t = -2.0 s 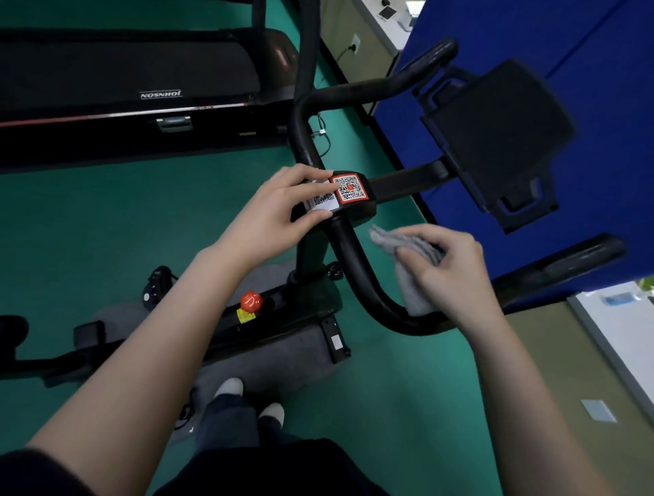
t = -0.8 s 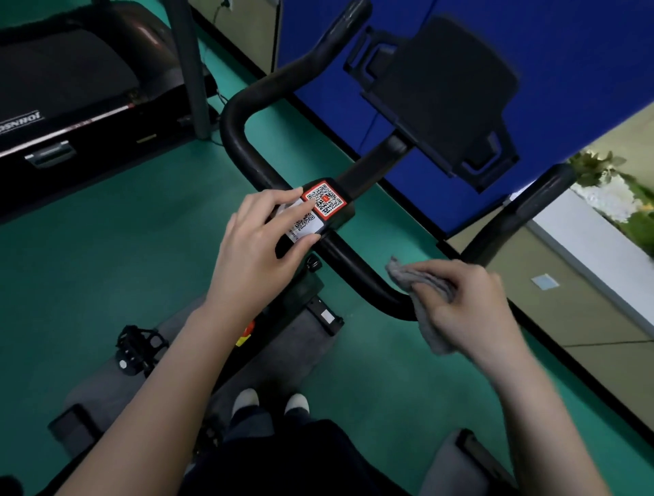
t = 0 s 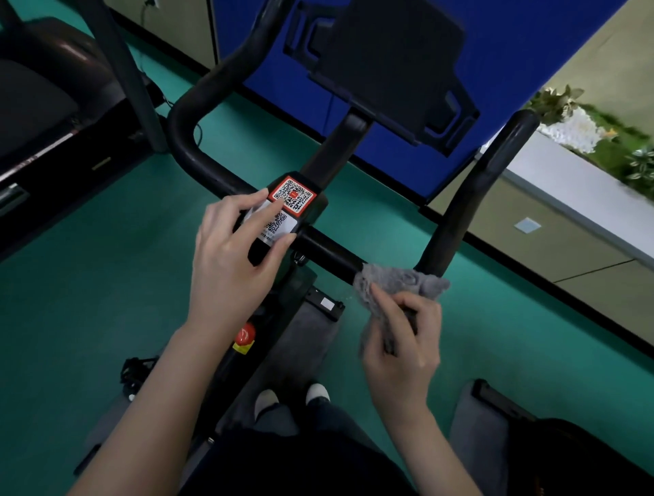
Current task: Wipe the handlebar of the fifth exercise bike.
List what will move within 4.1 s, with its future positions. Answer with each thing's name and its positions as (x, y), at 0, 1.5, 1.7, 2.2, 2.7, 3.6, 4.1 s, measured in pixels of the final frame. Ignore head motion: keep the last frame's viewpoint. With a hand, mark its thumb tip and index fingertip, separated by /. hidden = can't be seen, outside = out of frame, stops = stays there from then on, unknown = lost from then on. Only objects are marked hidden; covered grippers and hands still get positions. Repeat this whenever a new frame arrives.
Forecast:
gray cleaning cloth: (393, 291) (434, 317) (409, 301) (417, 265) (430, 249) (461, 255) (463, 230)
left hand: (287, 232)/(277, 201) (287, 233)/(276, 201) (288, 233)/(275, 201) (364, 260)/(350, 230) (387, 278)/(365, 262) (433, 281)/(416, 264) (445, 271)/(437, 242)
right hand: (390, 307)/(384, 282) (436, 307)/(443, 293) (402, 307)/(411, 283) (410, 282)/(392, 261) (436, 237)/(410, 230) (466, 266)/(464, 243) (471, 245)/(460, 221)

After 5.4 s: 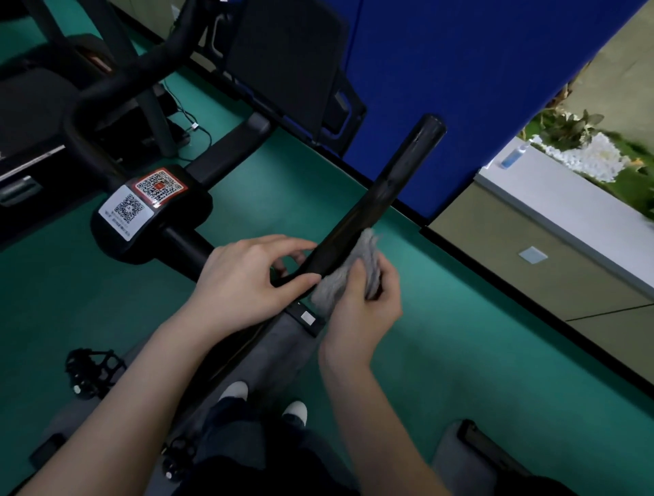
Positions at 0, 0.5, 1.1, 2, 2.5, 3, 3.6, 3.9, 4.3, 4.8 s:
gray cleaning cloth: (353, 268) (348, 241) (318, 237) (353, 182) (419, 165) (429, 172) (415, 195) (448, 127) (422, 163) (401, 166)
left hand: (320, 274)/(321, 245) (318, 274)/(317, 247) (310, 286)/(317, 254) (346, 253)/(346, 213) (358, 242)/(359, 202) (364, 234)/(367, 196) (368, 226)/(371, 187) stops
right hand: (358, 265)/(365, 251) (344, 250)/(336, 226) (327, 234)/(300, 234) (365, 188)/(354, 188) (431, 184)/(424, 156) (436, 179)/(445, 161) (419, 176)/(418, 170) (452, 118)/(452, 104) (419, 165)/(430, 142) (399, 164)/(403, 148)

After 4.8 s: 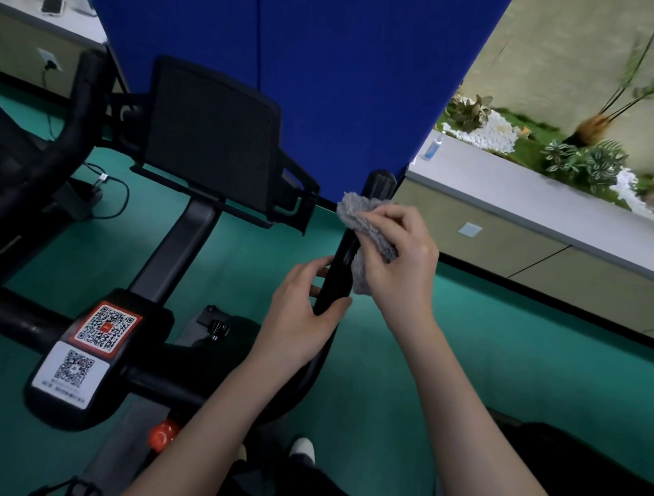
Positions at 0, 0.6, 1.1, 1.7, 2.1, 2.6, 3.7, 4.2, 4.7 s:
gray cleaning cloth: (366, 230) (342, 239) (332, 255) (411, 170) (395, 224) (395, 183) (436, 353) outside outside
left hand: (347, 294)/(338, 253) (347, 296)/(331, 257) (345, 304)/(330, 272) (345, 304)/(333, 273) (344, 305)/(333, 274) (343, 303)/(330, 271) (341, 308)/(332, 277) (476, 419)/(465, 376) outside/(536, 449)
right hand: (364, 229)/(363, 213) (328, 229)/(318, 222) (339, 242)/(325, 245) (406, 161)/(400, 151) (390, 203)/(383, 190) (400, 173)/(378, 157) (446, 337)/(449, 321) outside outside

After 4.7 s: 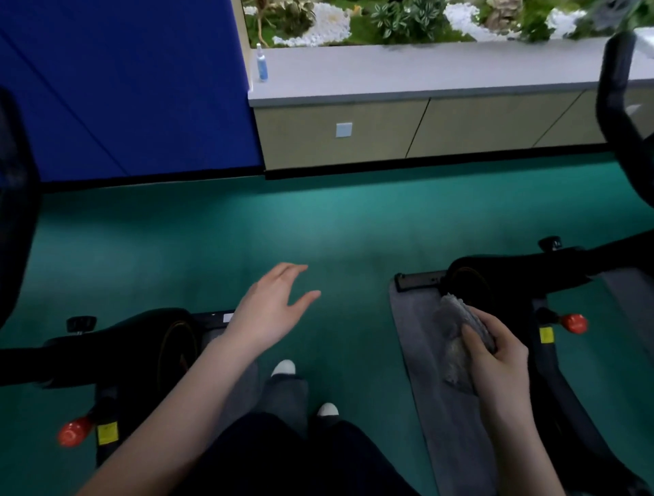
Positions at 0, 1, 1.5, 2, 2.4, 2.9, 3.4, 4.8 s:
gray cleaning cloth: (462, 335) (324, 104) (270, 22) (146, 16) (74, 12) outside outside outside
left hand: (317, 289)/(304, 264) (238, 138)/(229, 140) (215, 78)/(205, 84) (128, 84)/(118, 95) (63, 80)/(52, 93) (13, 110)/(10, 132) outside outside
right hand: (464, 326)/(456, 309) (326, 100)/(316, 90) (268, 20)/(257, 12) (144, 15)/(128, 7) (66, 9)/(53, 6) outside outside outside

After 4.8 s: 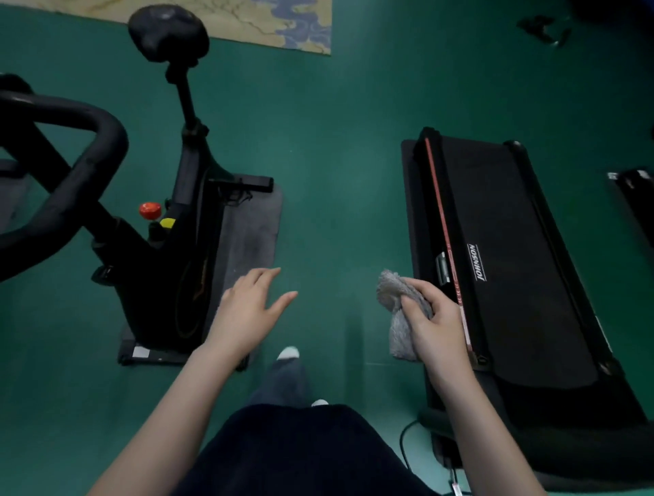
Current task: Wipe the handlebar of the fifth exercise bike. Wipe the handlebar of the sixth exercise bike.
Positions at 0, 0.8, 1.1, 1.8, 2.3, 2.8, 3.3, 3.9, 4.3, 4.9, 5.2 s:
gray cleaning cloth: (401, 311) (326, 165) (332, 114) (284, 65) (175, 43) (63, 30) outside outside outside outside outside
left hand: (293, 291)/(277, 265) (248, 182)/(228, 172) (254, 149)/(230, 148) (243, 133)/(217, 147) (180, 154)/(159, 179) (169, 194)/(159, 231) (112, 183)/(105, 253) (0, 242)/outside (39, 245)/outside (63, 251)/outside (47, 228)/outside
right hand: (402, 299)/(393, 280) (325, 158)/(315, 146) (329, 110)/(318, 97) (277, 65)/(266, 52) (165, 42)/(150, 34) (50, 37)/(30, 23) outside outside outside outside outside

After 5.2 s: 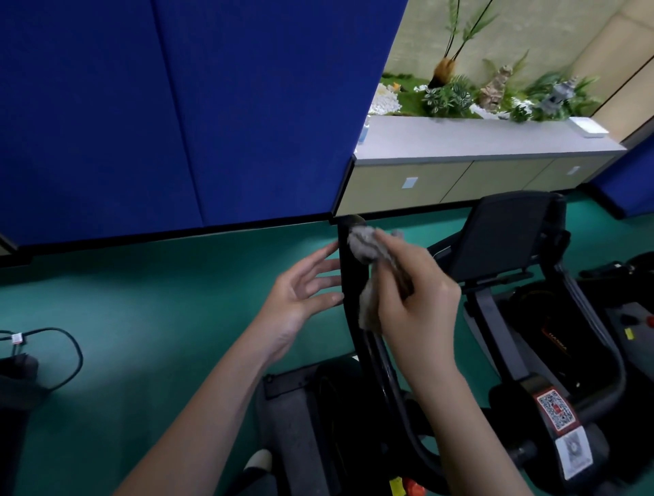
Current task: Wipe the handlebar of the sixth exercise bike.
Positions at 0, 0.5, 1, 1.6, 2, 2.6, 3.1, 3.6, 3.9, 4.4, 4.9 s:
gray cleaning cloth: (369, 268) (366, 251) (378, 305) (372, 290) (333, 260) (326, 279) (339, 297) (403, 330) (394, 351) (393, 340) (388, 353)
left hand: (347, 299)/(342, 246) (345, 295)/(344, 244) (349, 295)/(344, 246) (347, 302)/(343, 257) (349, 315)/(348, 285) (353, 328)/(351, 301) (360, 362)/(356, 323) (339, 313)/(339, 271) (350, 302)/(353, 260) (360, 313)/(366, 284) (357, 312)/(367, 283)
right hand: (388, 261)/(379, 232) (373, 238)/(365, 220) (379, 293)/(366, 269) (383, 285)/(375, 253) (349, 269)/(333, 253) (324, 274)/(322, 270) (351, 298)/(325, 291) (403, 325)/(396, 307) (391, 339)/(383, 326) (387, 329)/(377, 314) (393, 353)/(380, 324)

